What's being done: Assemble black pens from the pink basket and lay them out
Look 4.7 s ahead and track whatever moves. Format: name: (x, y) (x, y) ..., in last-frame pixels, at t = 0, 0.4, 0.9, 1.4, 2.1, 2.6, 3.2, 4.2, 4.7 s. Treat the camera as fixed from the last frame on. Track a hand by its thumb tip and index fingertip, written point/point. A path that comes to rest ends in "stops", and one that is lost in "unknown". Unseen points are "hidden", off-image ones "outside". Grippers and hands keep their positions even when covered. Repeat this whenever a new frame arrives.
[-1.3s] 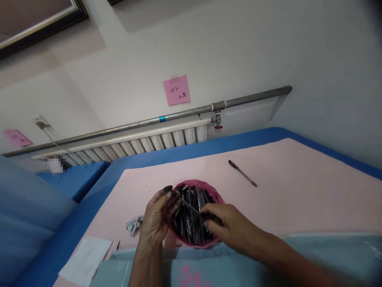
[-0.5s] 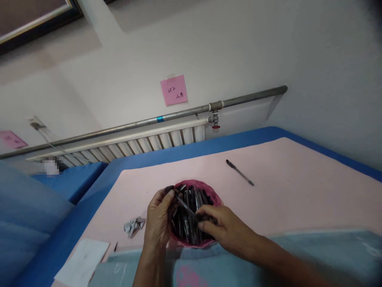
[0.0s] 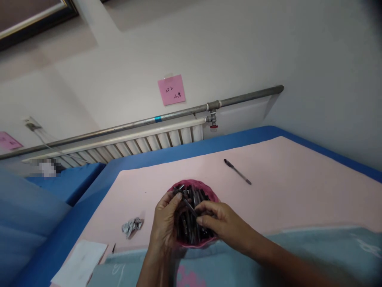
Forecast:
black pen with clear barrel: (188, 206) (178, 209) (180, 219) (184, 220) (195, 221) (196, 214) (194, 211) stops
left hand: (183, 193)/(181, 192) (174, 190)/(173, 190) (186, 196)/(184, 197) (193, 198)/(192, 196) (203, 204)/(204, 204) (204, 205)/(203, 208) (199, 201)/(198, 204) (203, 203)/(202, 206) (203, 203)/(204, 208)
right hand: (198, 220)/(194, 218) (211, 193)/(206, 196) (212, 206)/(208, 207) (211, 191)/(207, 194) (207, 195)/(205, 191) (203, 197)/(205, 199) (202, 197)/(196, 193) (204, 195)/(204, 196) (204, 197)/(203, 199)

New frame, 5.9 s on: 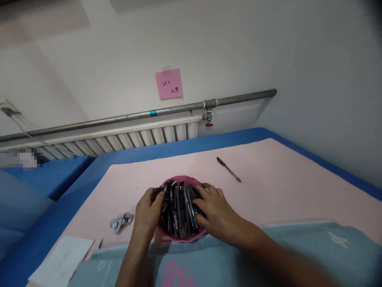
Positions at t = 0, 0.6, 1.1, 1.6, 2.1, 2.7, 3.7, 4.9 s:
black pen with clear barrel: (160, 204) (164, 214) (181, 218) (180, 220) (177, 200) (234, 160) (234, 168) (234, 168)
clear and black pen cap: hidden (199, 195) (204, 184) (189, 200) (171, 182) (228, 150) (223, 160) (223, 160)
left hand: (165, 191)/(165, 193) (172, 194)/(170, 194) (189, 203)/(189, 205) (184, 192)/(190, 204) (172, 190)/(175, 187) (168, 188)/(173, 185) (167, 198)/(169, 200) (165, 191)/(165, 195)
right hand: (199, 214)/(194, 210) (198, 201)/(196, 199) (209, 179)/(211, 176) (197, 194)/(192, 190) (185, 226)/(181, 221) (239, 170)/(235, 170) (216, 181)/(210, 181) (187, 211)/(189, 211)

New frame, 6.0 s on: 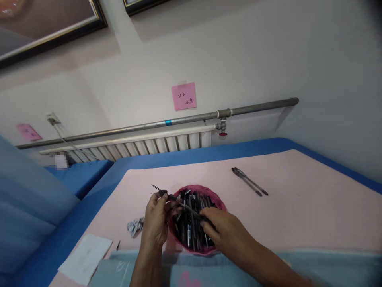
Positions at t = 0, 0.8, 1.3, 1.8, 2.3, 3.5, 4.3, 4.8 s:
black pen with clear barrel: (190, 210) (191, 211) (191, 211) (194, 205) (185, 201) (188, 202) stops
left hand: (169, 193)/(167, 193) (171, 193)/(167, 193) (172, 193)/(168, 193) (197, 207)/(198, 204) (187, 198)/(186, 196) (190, 198)/(189, 194) stops
right hand: (204, 222)/(198, 220) (205, 223)/(204, 227) (207, 224)/(206, 229) (206, 220)/(202, 218) (226, 201)/(220, 202) (219, 206)/(213, 207) (212, 218)/(206, 213) (209, 218)/(205, 213)

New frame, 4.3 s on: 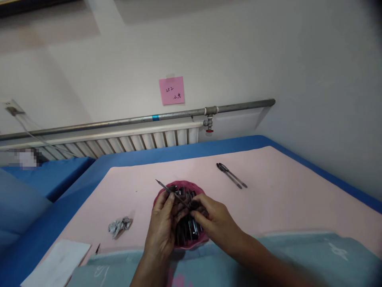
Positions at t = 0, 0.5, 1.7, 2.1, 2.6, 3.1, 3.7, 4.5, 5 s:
black pen with clear barrel: (174, 195) (174, 196) (168, 193) (165, 199) (166, 198) (167, 199) stops
left hand: (177, 193)/(175, 190) (177, 194)/(175, 190) (171, 192)/(171, 190) (168, 192)/(169, 190) (168, 192)/(170, 190) (170, 192)/(171, 189) (170, 192)/(171, 189) (171, 192)/(172, 189) (173, 192)/(175, 190)
right hand: (196, 212)/(190, 207) (193, 212)/(190, 207) (204, 195)/(200, 192) (206, 198)/(200, 198) (200, 199)/(197, 198) (198, 200)/(195, 199) (198, 201)/(195, 201) (199, 204)/(195, 202) (198, 199)/(193, 193)

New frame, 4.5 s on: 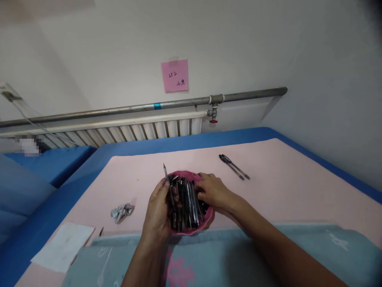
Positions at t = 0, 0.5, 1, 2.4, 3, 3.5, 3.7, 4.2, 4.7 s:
black pen with clear barrel: (169, 187) (171, 187) (168, 186) (173, 189) (186, 197) stops
left hand: (172, 181)/(173, 178) (175, 181)/(177, 179) (171, 181)/(173, 179) (178, 184)/(179, 182) (191, 194)/(194, 191) (192, 195)/(194, 195) (192, 194)/(195, 194) (191, 190)/(190, 198) (190, 189)/(188, 197)
right hand: (200, 194)/(197, 192) (200, 188)/(195, 182) (201, 190)/(194, 183) (187, 182)/(188, 176) (196, 174)/(200, 166) (199, 174)/(204, 165) (197, 175)/(202, 167) (195, 181)/(200, 179) (191, 189)/(194, 186)

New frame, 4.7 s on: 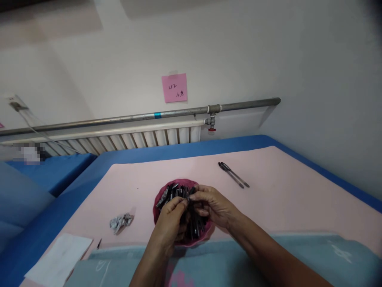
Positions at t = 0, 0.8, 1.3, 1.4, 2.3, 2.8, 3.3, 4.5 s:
black pen with clear barrel: (185, 206) (179, 207) (181, 206) (182, 207) (177, 202) (187, 208) (195, 206) (195, 208)
clear and black pen cap: hidden hidden hidden hidden (193, 200) (204, 186) (203, 186) (201, 193)
left hand: (189, 198)/(187, 206) (181, 191)/(185, 200) (185, 196)/(186, 201) (185, 195)/(186, 203) (190, 198)/(187, 201) (192, 197)/(191, 208) (197, 201)/(195, 213) (198, 202)/(195, 214)
right hand: (191, 197)/(193, 195) (199, 194)/(198, 186) (201, 191)/(203, 182) (202, 192)/(203, 182) (195, 206)/(189, 193) (204, 188)/(201, 184) (207, 187)/(205, 180) (203, 193)/(201, 185)

